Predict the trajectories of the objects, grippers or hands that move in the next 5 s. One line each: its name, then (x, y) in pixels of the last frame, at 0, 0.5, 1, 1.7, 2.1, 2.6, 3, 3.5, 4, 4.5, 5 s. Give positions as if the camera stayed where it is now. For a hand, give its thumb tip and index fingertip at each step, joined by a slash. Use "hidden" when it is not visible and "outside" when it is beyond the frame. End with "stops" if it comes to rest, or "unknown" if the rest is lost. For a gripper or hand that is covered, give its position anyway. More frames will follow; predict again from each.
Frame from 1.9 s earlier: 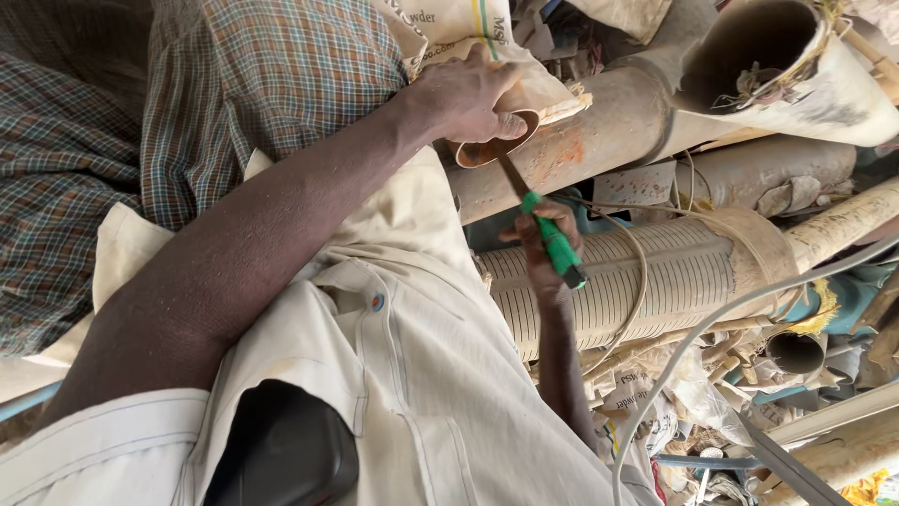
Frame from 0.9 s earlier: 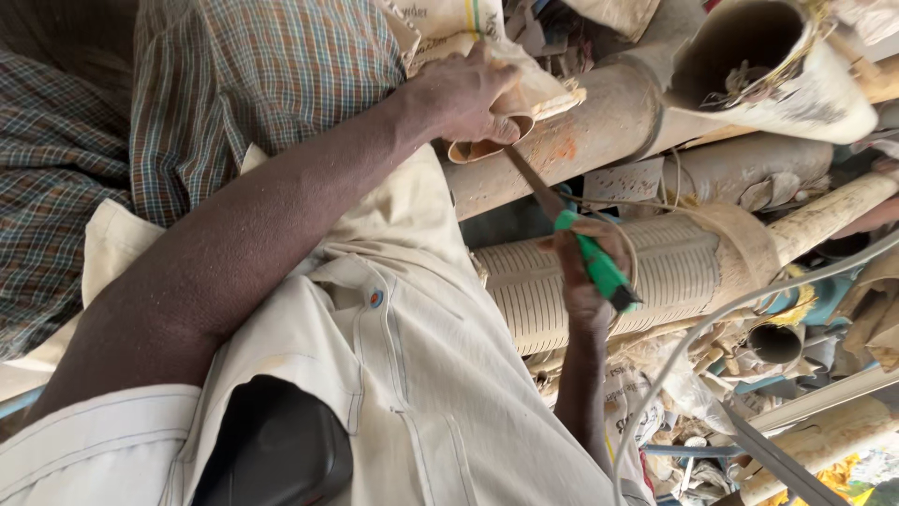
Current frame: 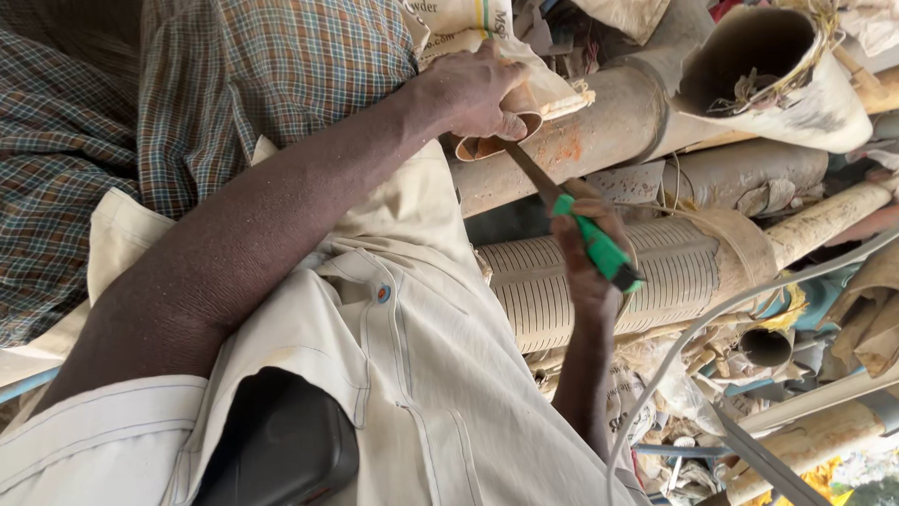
metal file with green handle: (569, 211) (583, 192) (585, 187) (555, 210) (530, 245) (531, 234) (533, 231) (513, 221) (526, 237) (523, 231) (544, 236)
small copper cup: (493, 131) (492, 132) (492, 130) (493, 130) (492, 127) (492, 126) (491, 124) (484, 114) (485, 129) (468, 133) (489, 128)
left hand: (521, 142)/(519, 67) (525, 141)/(520, 67) (526, 142)/(526, 66) (525, 141)/(520, 68) (521, 142)/(519, 72) (523, 141)/(519, 63) (509, 128)/(516, 59) (492, 120)/(523, 48) (500, 129)/(502, 79) (496, 118)/(497, 68) (501, 120)/(497, 83)
right hand: (561, 221)/(569, 212) (596, 193)/(620, 181) (600, 184)/(632, 166) (542, 218)/(552, 203) (491, 256)/(517, 253) (498, 243)/(521, 240) (512, 230)/(531, 229) (493, 225)/(511, 225) (503, 234)/(523, 239) (517, 262)/(532, 234) (530, 235)/(553, 230)

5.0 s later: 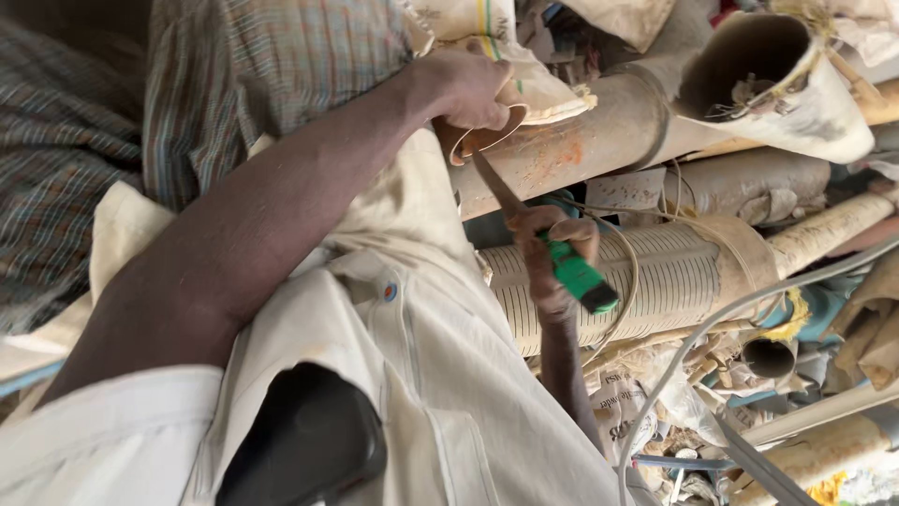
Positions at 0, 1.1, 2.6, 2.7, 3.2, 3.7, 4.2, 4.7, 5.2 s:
metal file with green handle: (537, 235) (526, 223) (531, 208) (530, 213) (516, 202) (511, 198) (530, 206) (539, 204) (521, 200)
left hand: (492, 122)/(487, 86) (487, 121)/(495, 60) (482, 107)/(507, 67) (487, 112)/(494, 65) (484, 114)/(489, 75) (493, 118)/(493, 75) (492, 119)/(489, 80) (492, 113)/(491, 79) (489, 120)/(499, 76)
right hand: (523, 233)/(545, 228) (514, 237)/(526, 227) (516, 225)/(531, 206) (506, 229)/(522, 205) (502, 221)/(517, 196) (503, 211)/(515, 193) (519, 210)/(530, 201) (531, 205)/(539, 194) (520, 200)/(532, 195)

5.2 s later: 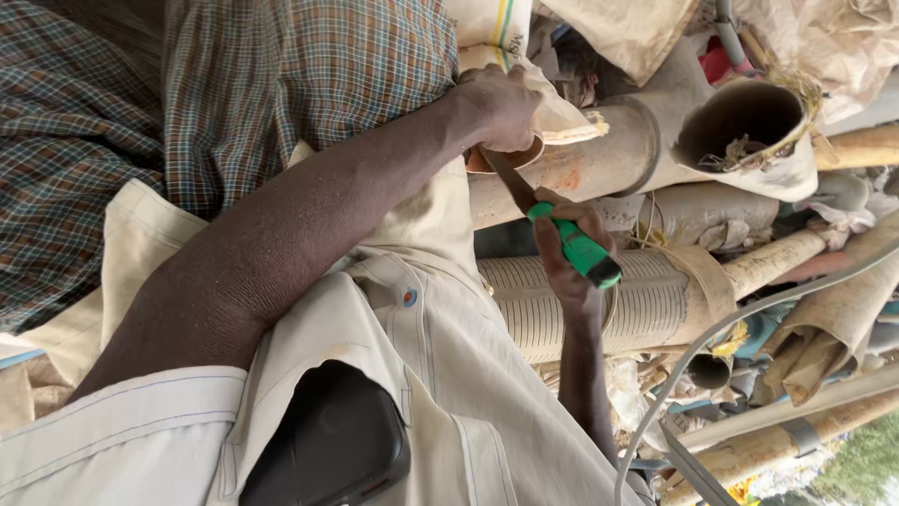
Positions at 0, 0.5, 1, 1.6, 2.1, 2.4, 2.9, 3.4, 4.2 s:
metal file with green handle: (544, 215) (520, 220) (520, 219) (528, 221) (524, 218) (573, 225) (545, 221) (511, 235) (542, 239)
left hand: (517, 132)/(530, 90) (520, 129)/(526, 91) (520, 124)/(527, 91) (520, 125)/(525, 92) (513, 133)/(529, 86) (520, 132)/(515, 99) (510, 138)/(516, 91) (508, 106)/(518, 86) (523, 145)/(526, 90)
right hand: (543, 215)/(556, 212) (506, 235)/(516, 220) (509, 237)/(520, 220) (514, 237)/(526, 219) (517, 234)/(528, 220) (551, 236)/(566, 219) (530, 236)/(541, 220) (498, 256)/(514, 241) (524, 254)/(533, 236)

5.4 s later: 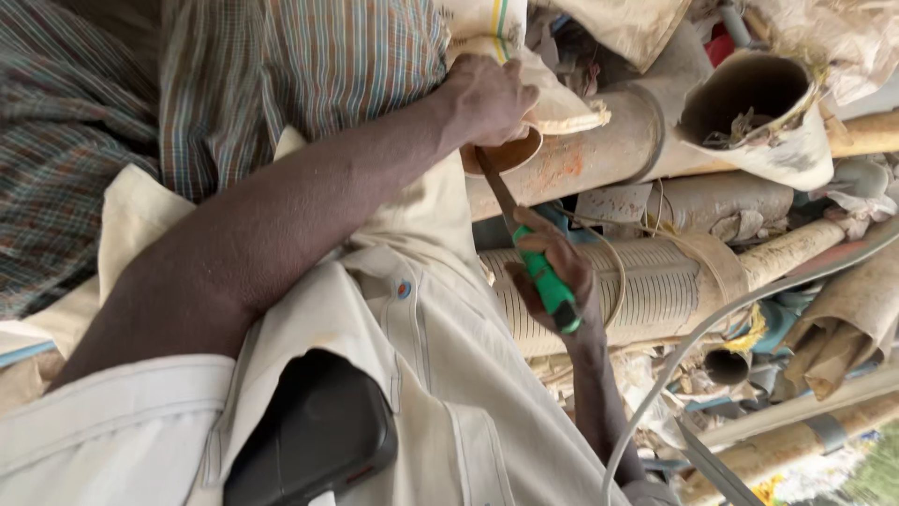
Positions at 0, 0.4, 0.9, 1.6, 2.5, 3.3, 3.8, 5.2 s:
metal file with green handle: (524, 238) (527, 235) (518, 229) (543, 243) (534, 228) (527, 230) (543, 221) (514, 225)
left hand: (504, 121)/(518, 82) (512, 132)/(510, 89) (514, 141)/(517, 86) (504, 123)/(516, 82) (508, 141)/(521, 78) (515, 138)/(518, 87) (502, 124)/(526, 88) (508, 127)/(530, 78)
right hand: (501, 260)/(517, 239) (506, 258)/(521, 238) (507, 251)/(516, 229) (516, 252)/(531, 231) (514, 239)/(528, 218) (502, 236)/(513, 221) (519, 235)/(530, 217) (495, 251)/(504, 228)

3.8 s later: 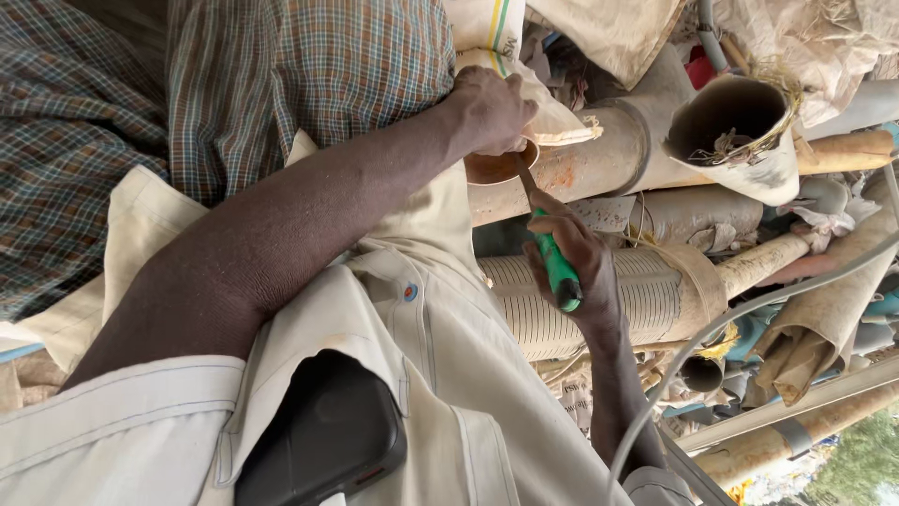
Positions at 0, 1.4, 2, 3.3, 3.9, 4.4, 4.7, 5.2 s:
metal file with green handle: (542, 226) (513, 231) (517, 236) (529, 237) (520, 232) (516, 246) (549, 230) (514, 231)
left hand: (500, 131)/(523, 96) (506, 134)/(528, 87) (516, 147)/(526, 88) (517, 142)/(520, 84) (524, 143)/(516, 84) (524, 139)/(508, 91) (522, 145)/(502, 99) (514, 129)/(507, 92)
right hand: (518, 240)/(530, 222) (494, 256)/(504, 233) (499, 249)/(510, 230) (506, 251)/(522, 230) (503, 254)/(518, 237) (493, 267)/(506, 248) (526, 231)/(534, 225) (496, 254)/(507, 238)

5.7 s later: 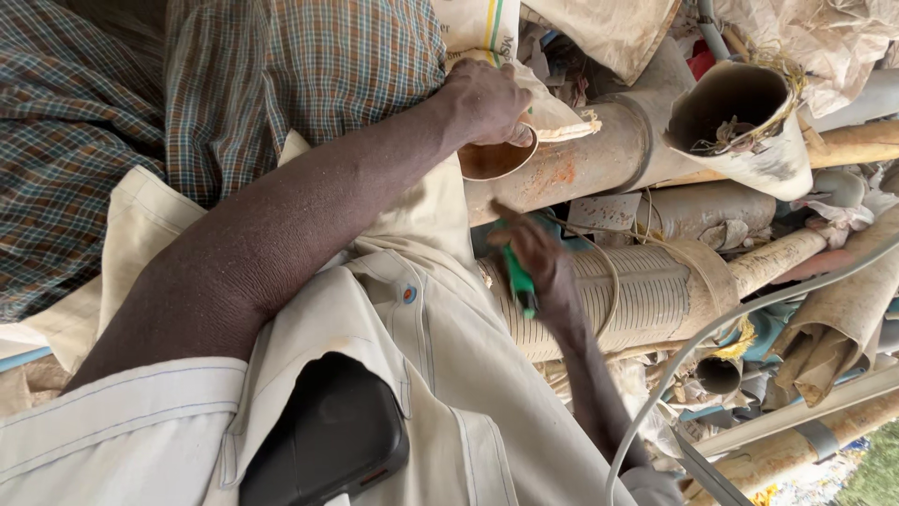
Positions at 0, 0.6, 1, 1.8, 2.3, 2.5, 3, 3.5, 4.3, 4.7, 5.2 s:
metal file with green handle: (511, 250) (529, 232) (517, 243) (518, 210) (525, 215) (518, 212) (542, 220) (506, 230) (532, 232) (525, 239) (546, 232)
left hand: (506, 129)/(508, 88) (509, 125)/(501, 87) (513, 131)/(490, 89) (526, 131)/(489, 88) (526, 126)/(474, 108) (526, 133)/(484, 91) (524, 132)/(493, 86) (527, 137)/(504, 88) (518, 137)/(506, 82) (526, 139)/(511, 83) (519, 140)/(502, 88)
right hand: (492, 237)/(493, 232) (507, 228)/(513, 221) (496, 251)/(506, 237) (501, 211)/(508, 203) (502, 226)/(520, 216) (494, 227)/(512, 216) (522, 232)/(540, 217) (489, 254)/(507, 239) (516, 250)/(528, 234) (499, 256)/(515, 240) (521, 254)/(532, 239)

